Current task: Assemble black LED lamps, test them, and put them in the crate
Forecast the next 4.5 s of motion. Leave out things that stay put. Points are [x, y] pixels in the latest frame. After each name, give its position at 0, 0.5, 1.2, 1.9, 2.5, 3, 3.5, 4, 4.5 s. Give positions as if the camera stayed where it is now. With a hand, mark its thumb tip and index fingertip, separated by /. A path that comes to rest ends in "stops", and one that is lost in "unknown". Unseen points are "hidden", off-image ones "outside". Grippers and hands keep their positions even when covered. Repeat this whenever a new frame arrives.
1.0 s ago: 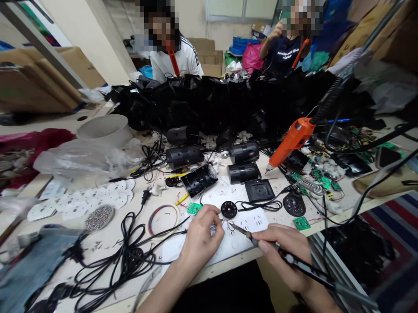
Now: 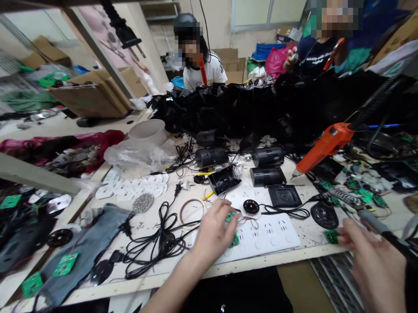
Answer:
black power cord with plug: [165, 222] [152, 233] [229, 273] [248, 285] [268, 282] [242, 285] [239, 286] [234, 289] [228, 283]
wired green circuit board: [230, 217] [224, 210] stops
left hand: [232, 211]/[232, 213] [167, 204]/[160, 213] [246, 236]/[242, 250] [206, 261]/[205, 228] [205, 264]/[205, 226] [205, 264]/[205, 227] [211, 262]/[211, 229] [210, 262]/[211, 232] [206, 261]/[210, 232]
right hand: [336, 221]/[348, 222] [283, 227]/[288, 226] [251, 219]/[234, 213] [239, 232]/[225, 240] [246, 229]/[231, 235] [237, 244]/[229, 253] [232, 241]/[223, 246] [235, 247]/[223, 246] [233, 248]/[222, 243]

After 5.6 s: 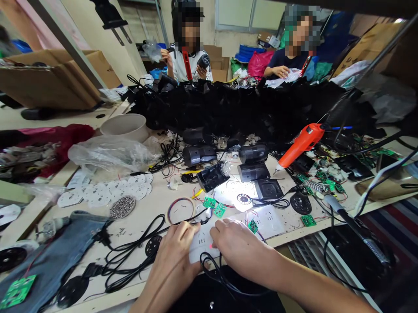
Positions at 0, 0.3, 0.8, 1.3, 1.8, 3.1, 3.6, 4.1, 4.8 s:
silver motor with reflector: hidden hidden hidden hidden hidden [250, 193] [220, 204] [217, 220] [231, 212]
black lamp housing half: [213, 177] [213, 177] [213, 177] [213, 177] [213, 177] [202, 195] [214, 223] [213, 242] [209, 236]
left hand: [198, 258]/[201, 229] [198, 257]/[202, 228] [197, 258]/[201, 229] [197, 258]/[201, 227] [201, 206]/[196, 195] [201, 197]/[200, 190] [217, 225]/[207, 204] [203, 231]/[218, 225] [196, 242]/[200, 212]
right hand: [219, 245]/[217, 246] [217, 243]/[217, 245] [216, 242]/[217, 244] [216, 241]/[216, 242] [226, 214]/[214, 214] [260, 194]/[261, 196] [230, 203]/[232, 203] [225, 219]/[231, 217] [239, 210]/[243, 208]

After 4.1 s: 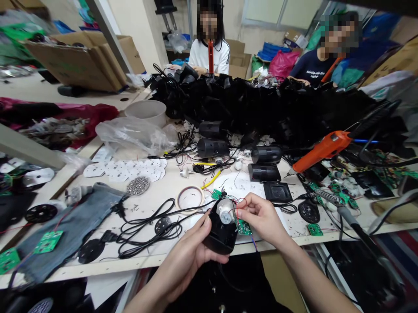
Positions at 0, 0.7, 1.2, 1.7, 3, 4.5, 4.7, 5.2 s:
silver motor with reflector: [226, 211] [240, 206] [248, 193] stops
black lamp housing half: [221, 230] [216, 225] [213, 222] [215, 224] [214, 224] [198, 230] [198, 229] [186, 251]
left hand: [213, 219]/[226, 216] [203, 228]/[209, 202] [207, 221]/[208, 218] [208, 218]/[210, 218] [203, 215]/[206, 211] [188, 214]/[194, 208] [182, 218]/[191, 211] [168, 230]/[198, 225]
right hand: [234, 211]/[239, 211] [249, 205]/[252, 205] [256, 197]/[253, 202] [245, 210]/[238, 210] [235, 199]/[231, 203] [223, 210]/[223, 220] [217, 212]/[220, 220] unknown

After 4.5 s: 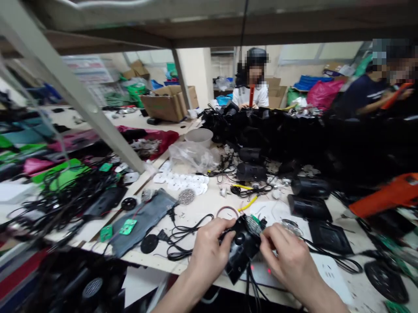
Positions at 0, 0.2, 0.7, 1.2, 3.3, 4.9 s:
black lamp housing half: [240, 250] [241, 249] [233, 267] [232, 252] hidden hidden
left hand: [231, 230]/[237, 226] [228, 232]/[236, 228] [224, 238]/[243, 244] [248, 269]/[239, 231] unknown

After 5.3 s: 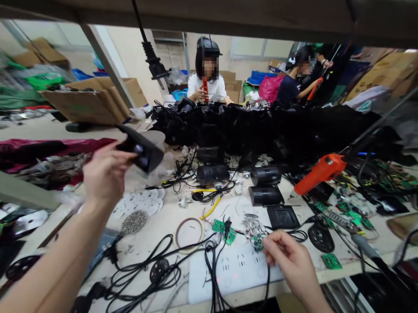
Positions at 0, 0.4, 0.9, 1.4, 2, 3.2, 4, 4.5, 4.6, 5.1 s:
black lamp housing half: [162, 171] [182, 253] [182, 245] [204, 269] [212, 281] [212, 283] [214, 286] [224, 288] stops
right hand: [263, 237]/[266, 249] [248, 241]/[253, 249] [248, 235]/[251, 240] [226, 238]/[230, 248] [233, 237]/[238, 247] [233, 244]/[239, 253] [236, 248]/[243, 260] [232, 218]/[216, 248] [230, 219]/[215, 250] [233, 230]/[222, 250]

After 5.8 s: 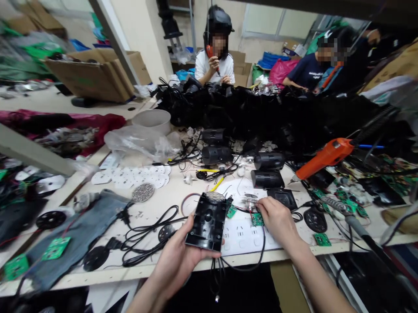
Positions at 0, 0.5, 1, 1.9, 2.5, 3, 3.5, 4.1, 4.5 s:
silver motor with reflector: [250, 203] [223, 215] [221, 221] [221, 221] [222, 223] [219, 225] stops
black lamp housing half: [208, 223] [215, 235] [215, 239] [215, 240] [216, 242] [215, 242] stops
left hand: [197, 215]/[207, 208] [206, 215]/[215, 204] [207, 214]/[223, 219] [208, 214]/[225, 219] [209, 215]/[225, 219] [207, 216]/[226, 223] stops
right hand: [259, 203]/[256, 208] [233, 212]/[239, 218] [229, 220]/[234, 223] [232, 219]/[235, 227] [234, 220]/[236, 228] [231, 223]/[236, 232] stops

